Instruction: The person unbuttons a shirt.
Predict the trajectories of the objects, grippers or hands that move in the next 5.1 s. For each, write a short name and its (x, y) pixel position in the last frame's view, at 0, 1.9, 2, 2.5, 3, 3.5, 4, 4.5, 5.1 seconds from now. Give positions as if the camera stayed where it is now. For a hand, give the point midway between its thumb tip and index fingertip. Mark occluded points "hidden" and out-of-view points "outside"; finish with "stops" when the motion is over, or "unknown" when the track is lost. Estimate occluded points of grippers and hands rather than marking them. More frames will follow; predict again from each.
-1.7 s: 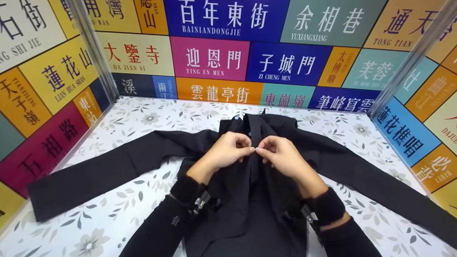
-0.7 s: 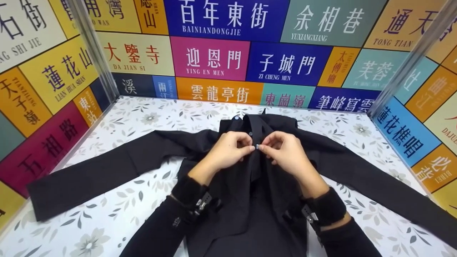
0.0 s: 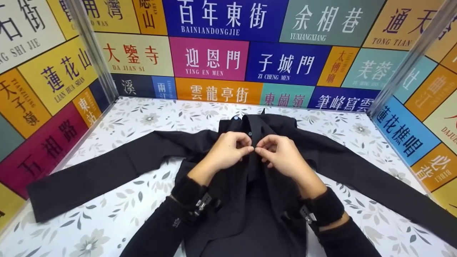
left hand: (256, 146) (235, 196) (229, 169) (234, 133) (232, 147) (234, 138) (233, 164) (222, 150) (217, 127)
right hand: (261, 146) (262, 204) (266, 177) (268, 110) (277, 118) (276, 131) (290, 172) (283, 165) (292, 130)

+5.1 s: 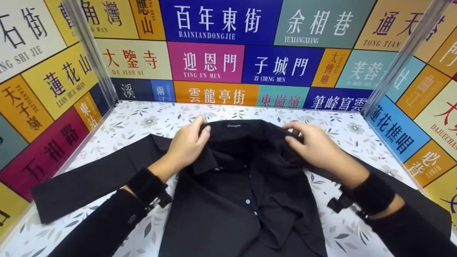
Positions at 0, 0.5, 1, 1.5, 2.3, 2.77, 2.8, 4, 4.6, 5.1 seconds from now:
left hand: (215, 128) (239, 141) (226, 172) (229, 153) (229, 149) (232, 129) (232, 130) (245, 136) (217, 134) (193, 111)
right hand: (287, 129) (261, 148) (262, 169) (264, 154) (268, 131) (271, 129) (270, 129) (268, 138) (287, 130) (309, 109)

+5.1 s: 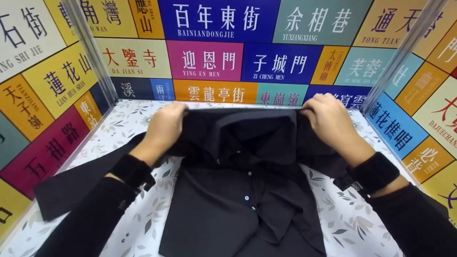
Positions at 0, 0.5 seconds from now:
left hand: (192, 109) (181, 110)
right hand: (306, 106) (335, 124)

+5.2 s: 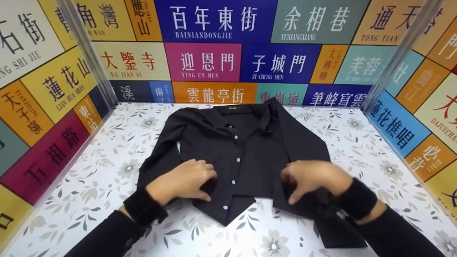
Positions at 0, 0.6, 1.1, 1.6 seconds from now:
left hand: (215, 185) (214, 158) (213, 142) (229, 183)

